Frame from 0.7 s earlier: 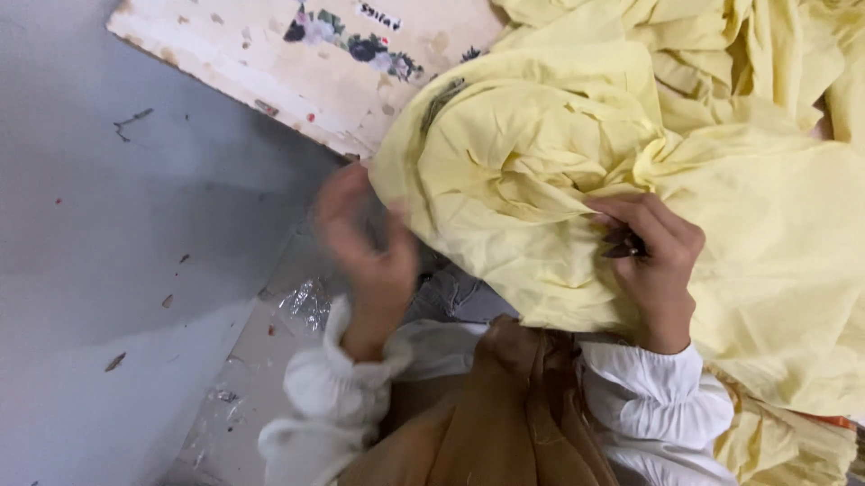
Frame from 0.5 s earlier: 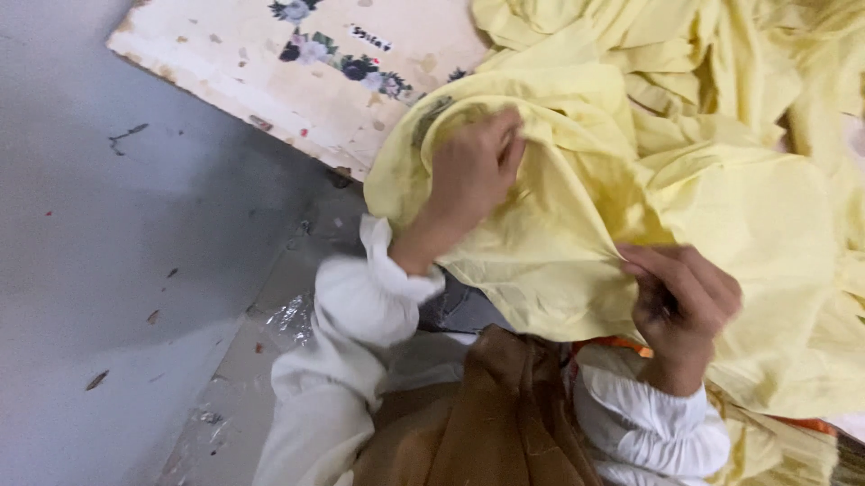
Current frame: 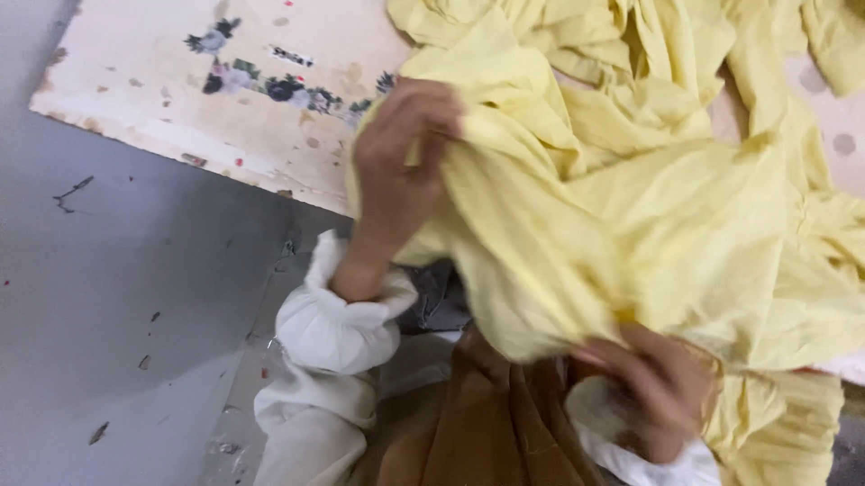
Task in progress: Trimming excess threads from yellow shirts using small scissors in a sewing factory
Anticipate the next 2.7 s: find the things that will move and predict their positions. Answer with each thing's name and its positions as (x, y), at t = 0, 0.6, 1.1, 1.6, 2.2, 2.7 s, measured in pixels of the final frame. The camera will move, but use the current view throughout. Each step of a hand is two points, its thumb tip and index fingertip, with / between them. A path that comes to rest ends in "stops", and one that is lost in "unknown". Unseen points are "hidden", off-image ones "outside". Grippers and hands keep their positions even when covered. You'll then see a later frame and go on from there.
yellow shirt: (595, 223) (565, 223) (566, 221) (566, 215) (569, 217) (574, 219)
small dark scissors: (563, 334) (519, 376) (515, 366) (545, 329) (566, 340) (572, 329)
left hand: (447, 116)/(458, 128) (546, 265)/(524, 220) (546, 286)/(528, 282) (522, 287)/(522, 300) (526, 287)/(528, 297) (562, 301)/(554, 286)
right hand: (589, 353)/(598, 337) (517, 355)/(503, 330) (511, 341)/(509, 335) (560, 332)/(530, 315) (583, 337)/(547, 326) (593, 326)/(560, 325)

